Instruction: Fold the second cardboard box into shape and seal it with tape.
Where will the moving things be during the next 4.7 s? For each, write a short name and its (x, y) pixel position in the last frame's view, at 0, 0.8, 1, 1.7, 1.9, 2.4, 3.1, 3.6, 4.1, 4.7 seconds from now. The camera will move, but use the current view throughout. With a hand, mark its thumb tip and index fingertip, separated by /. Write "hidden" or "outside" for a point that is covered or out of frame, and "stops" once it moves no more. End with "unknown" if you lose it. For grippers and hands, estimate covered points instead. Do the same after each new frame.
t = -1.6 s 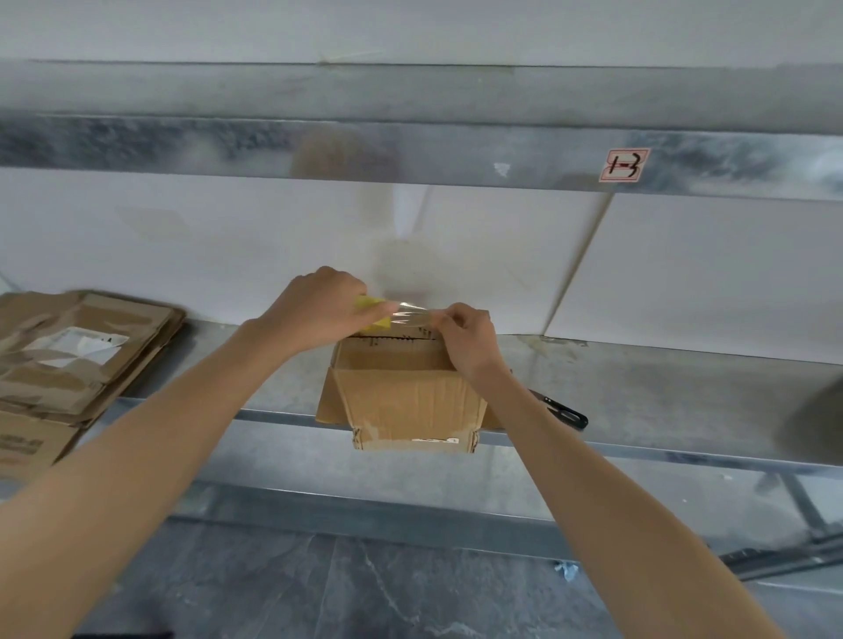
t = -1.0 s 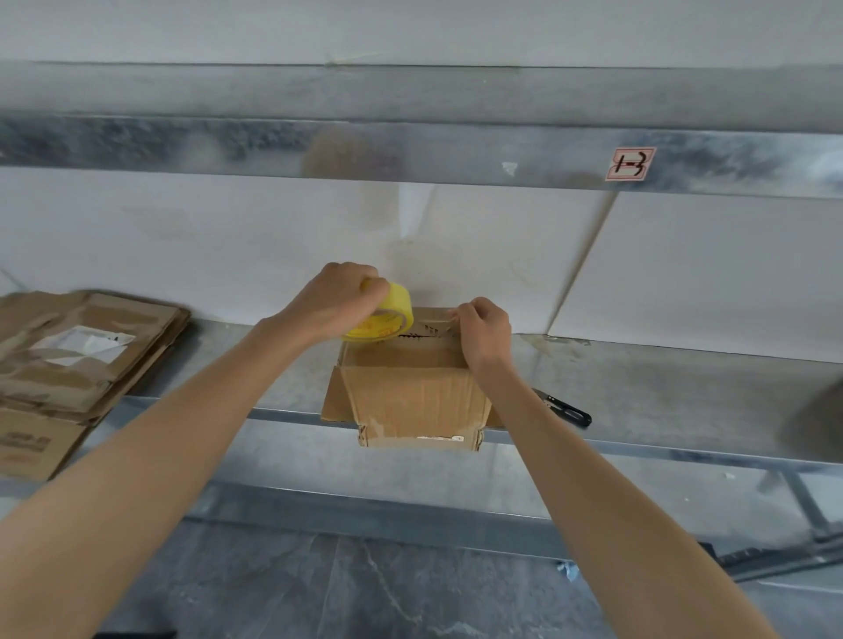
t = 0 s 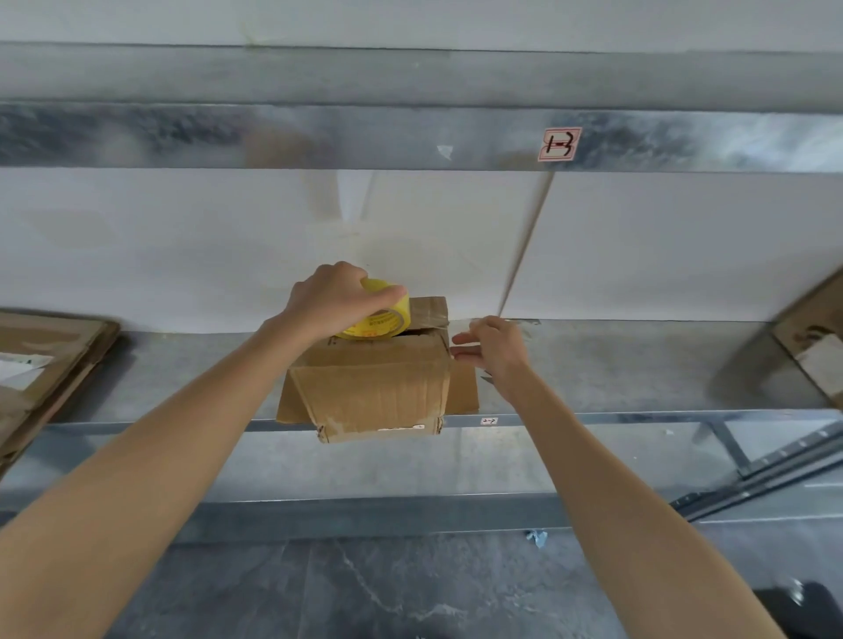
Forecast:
yellow tape roll: (377, 311) (355, 288) (344, 285) (347, 304) (351, 306) (361, 306) (367, 306) (361, 305) (294, 305) (267, 308)
left hand: (402, 286)/(353, 302) (373, 265)/(331, 284) (358, 260)/(321, 281) (344, 281)/(318, 295) (353, 279)/(328, 291) (364, 282)/(336, 293) (380, 290)/(353, 292) (372, 259)/(344, 294) (324, 265)/(281, 285) (282, 260)/(234, 290)
right hand: (474, 325)/(465, 333) (468, 308)/(462, 318) (458, 301)/(455, 313) (454, 316)/(447, 320) (455, 323)/(449, 322) (455, 329)/(448, 337) (453, 346)/(475, 322) (364, 369)/(387, 288) (364, 360)/(388, 294) (365, 361)/(388, 302)

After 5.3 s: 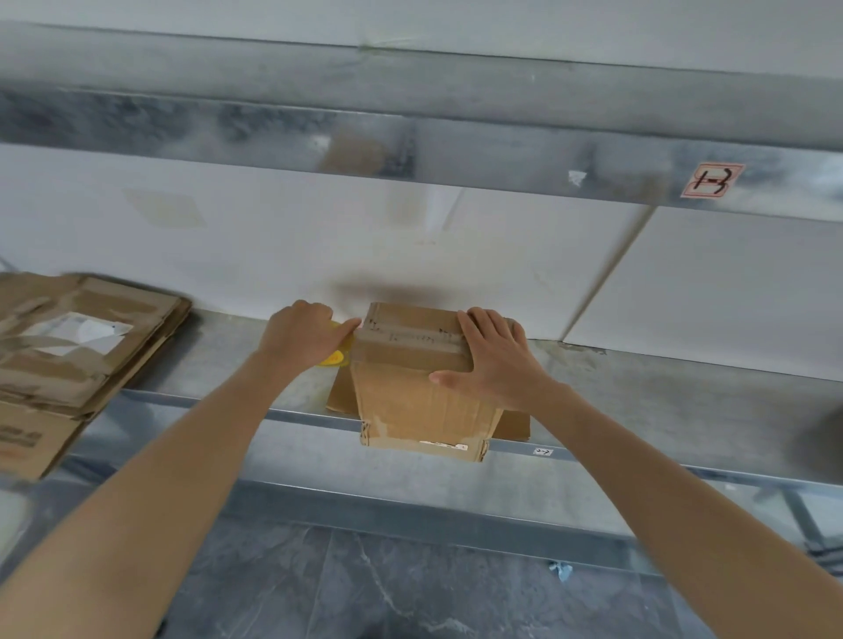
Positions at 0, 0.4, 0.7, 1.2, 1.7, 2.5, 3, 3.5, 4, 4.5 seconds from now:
small brown cardboard box: (424, 379) (419, 382) (429, 383) (426, 403) (433, 409) (504, 426) (554, 399) stops
yellow tape roll: (335, 354) (344, 370) (335, 383) (317, 406) (380, 470) (477, 515) (514, 515) (513, 505) (510, 498) (514, 497)
black thread snips: (584, 422) (584, 422) (584, 422) (584, 422) (584, 422) (584, 422) (584, 422) (580, 401) (587, 411) (594, 414)
left hand: (356, 315)/(319, 337) (358, 321)/(328, 346) (354, 330)/(329, 358) (340, 365)/(353, 349) (406, 429)/(413, 422) (500, 460)/(499, 468) (522, 454)/(538, 472) (522, 449)/(534, 459) (518, 440)/(530, 450) (522, 440)/(533, 450)
right hand: (430, 374)/(456, 313) (413, 390)/(421, 333) (359, 403)/(379, 336) (353, 388)/(379, 359) (444, 419)/(414, 380) (508, 426)/(489, 370) (577, 438)/(584, 384) (571, 404)/(588, 406) (612, 424)/(604, 424) (600, 420)/(608, 425)

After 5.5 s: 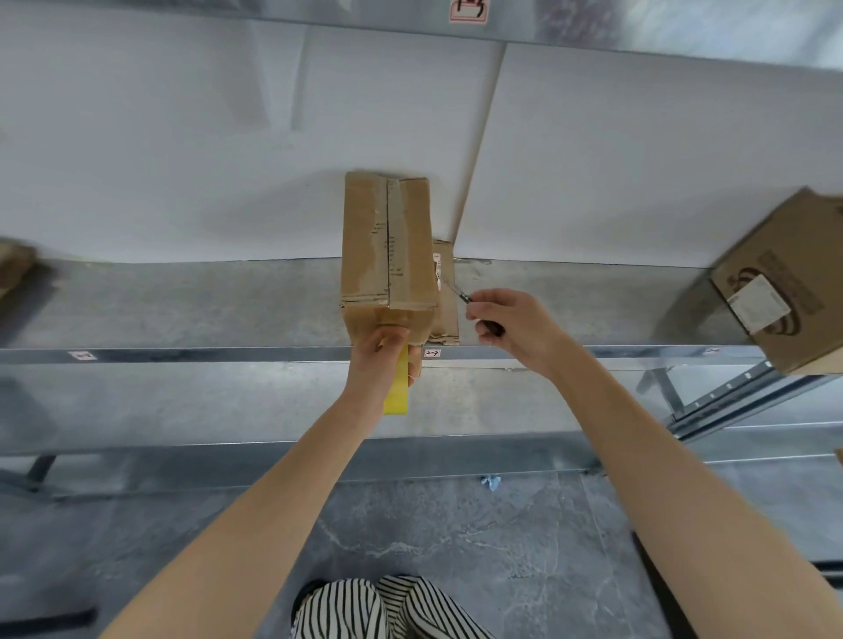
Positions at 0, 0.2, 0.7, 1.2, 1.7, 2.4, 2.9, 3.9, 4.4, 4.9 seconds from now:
small brown cardboard box: (391, 261) (391, 261) (391, 261) (391, 261) (391, 261) (391, 251) (389, 260) (360, 302) stops
yellow tape roll: (396, 382) (397, 382) (395, 382) (393, 382) (395, 380) (398, 379) (393, 393) (338, 391) (296, 378) (265, 365)
black thread snips: (477, 312) (467, 331) (426, 328) (422, 323) (494, 316) stops
left hand: (406, 333)/(412, 340) (406, 333)/(411, 338) (402, 335)/(412, 342) (405, 331)/(412, 338) (406, 330)/(410, 335) (408, 329)/(414, 331) (403, 344)/(408, 351) (358, 374)/(358, 349) (307, 374)/(279, 404) (287, 360)/(240, 376)
right hand: (468, 311)/(464, 307) (455, 331)/(449, 327) (427, 334)/(424, 336) (427, 331)/(423, 327) (486, 325)/(488, 318) (382, 302)/(390, 263) (412, 332)/(399, 270) (371, 336)/(375, 344) (397, 325)/(401, 329) (447, 311)/(448, 314)

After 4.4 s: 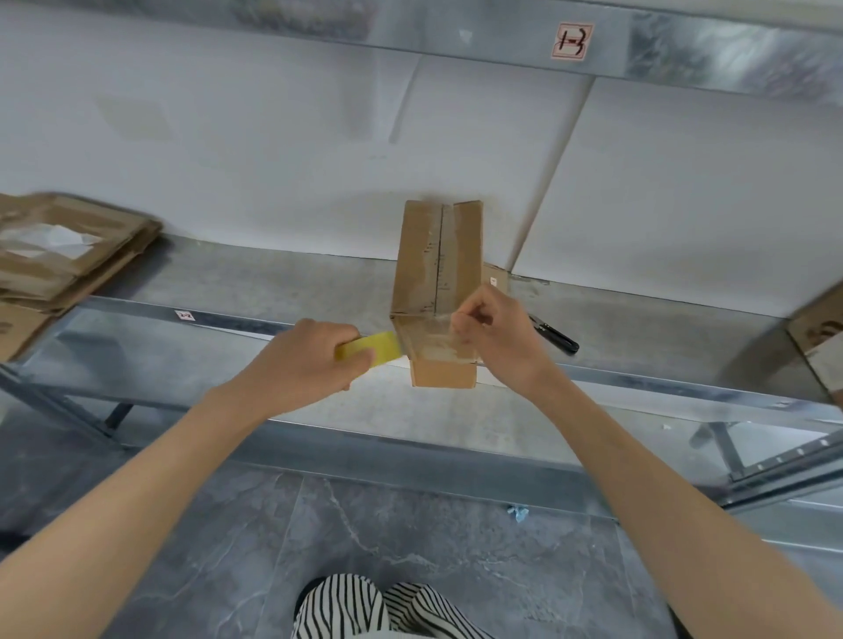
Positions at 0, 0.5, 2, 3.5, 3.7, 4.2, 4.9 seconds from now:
small brown cardboard box: (440, 287) (440, 287) (447, 272) (417, 277) (430, 273) (440, 268) (439, 273)
yellow tape roll: (367, 350) (344, 335) (382, 312) (447, 356) (464, 351) (471, 348) (475, 361)
left hand: (378, 348)/(350, 371) (364, 332)/(320, 342) (404, 304)/(369, 320) (467, 329)/(463, 314) (480, 323)/(480, 303) (483, 322)/(485, 313) (479, 312)/(491, 328)
right hand: (460, 319)/(464, 322) (507, 314)/(508, 316) (486, 302)/(502, 310) (461, 302)/(436, 247) (470, 299)/(442, 244) (467, 287)/(470, 234) (509, 253)/(520, 232)

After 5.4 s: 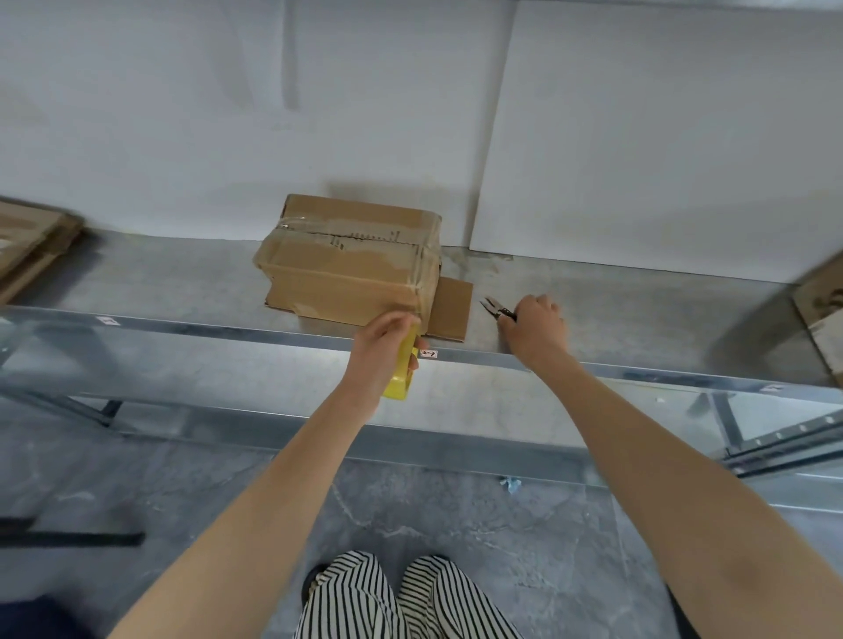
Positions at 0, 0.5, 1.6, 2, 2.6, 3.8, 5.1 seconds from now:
small brown cardboard box: (356, 265) (356, 265) (356, 265) (356, 265) (352, 270) (247, 249) (307, 300)
yellow tape roll: (402, 365) (402, 368) (401, 367) (400, 367) (365, 365) (169, 288) (177, 303)
black thread snips: (501, 311) (464, 315) (512, 323) hidden hidden (517, 324) (517, 324)
left hand: (410, 320)/(423, 324) (413, 323)/(423, 327) (413, 321)/(422, 324) (408, 322)/(418, 324) (389, 329)/(383, 328) (186, 317)/(196, 262) (273, 294)/(261, 268)
right hand: (506, 312)/(522, 314) (461, 314)/(459, 321) (512, 326)/(510, 329) (447, 254)/(455, 218) (386, 292)/(391, 226) (263, 273)/(308, 227) (329, 294)/(323, 265)

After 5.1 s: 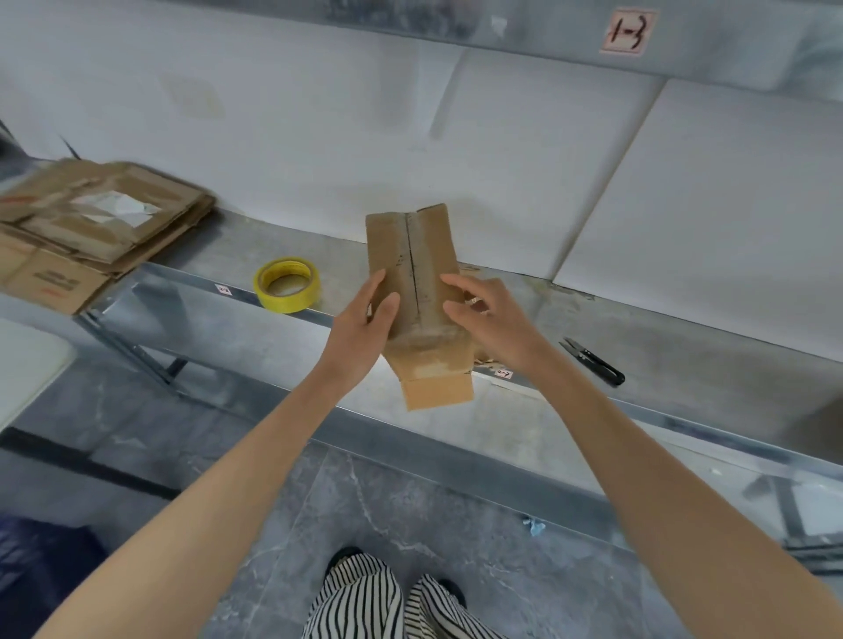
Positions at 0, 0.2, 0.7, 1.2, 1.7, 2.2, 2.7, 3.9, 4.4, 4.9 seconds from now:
small brown cardboard box: (421, 303) (435, 308) (438, 307) (441, 308) (440, 306) (444, 309) (452, 326) (440, 307) (428, 301) (423, 299)
left hand: (392, 292)/(381, 268) (422, 297)/(403, 267) (430, 320)/(404, 268) (420, 346)/(410, 266) (430, 328)/(409, 263) (439, 307)/(412, 268) (430, 301)/(405, 235) (429, 286)/(417, 238) (417, 304)/(415, 258) (414, 285)/(412, 247)
right hand: (443, 301)/(438, 274) (445, 306)/(455, 274) (453, 319)/(458, 277) (474, 342)/(458, 273) (460, 323)/(458, 270) (456, 304)/(464, 268) (469, 349)/(463, 280) (449, 290)/(482, 268) (448, 283)/(465, 251) (439, 276)/(461, 251)

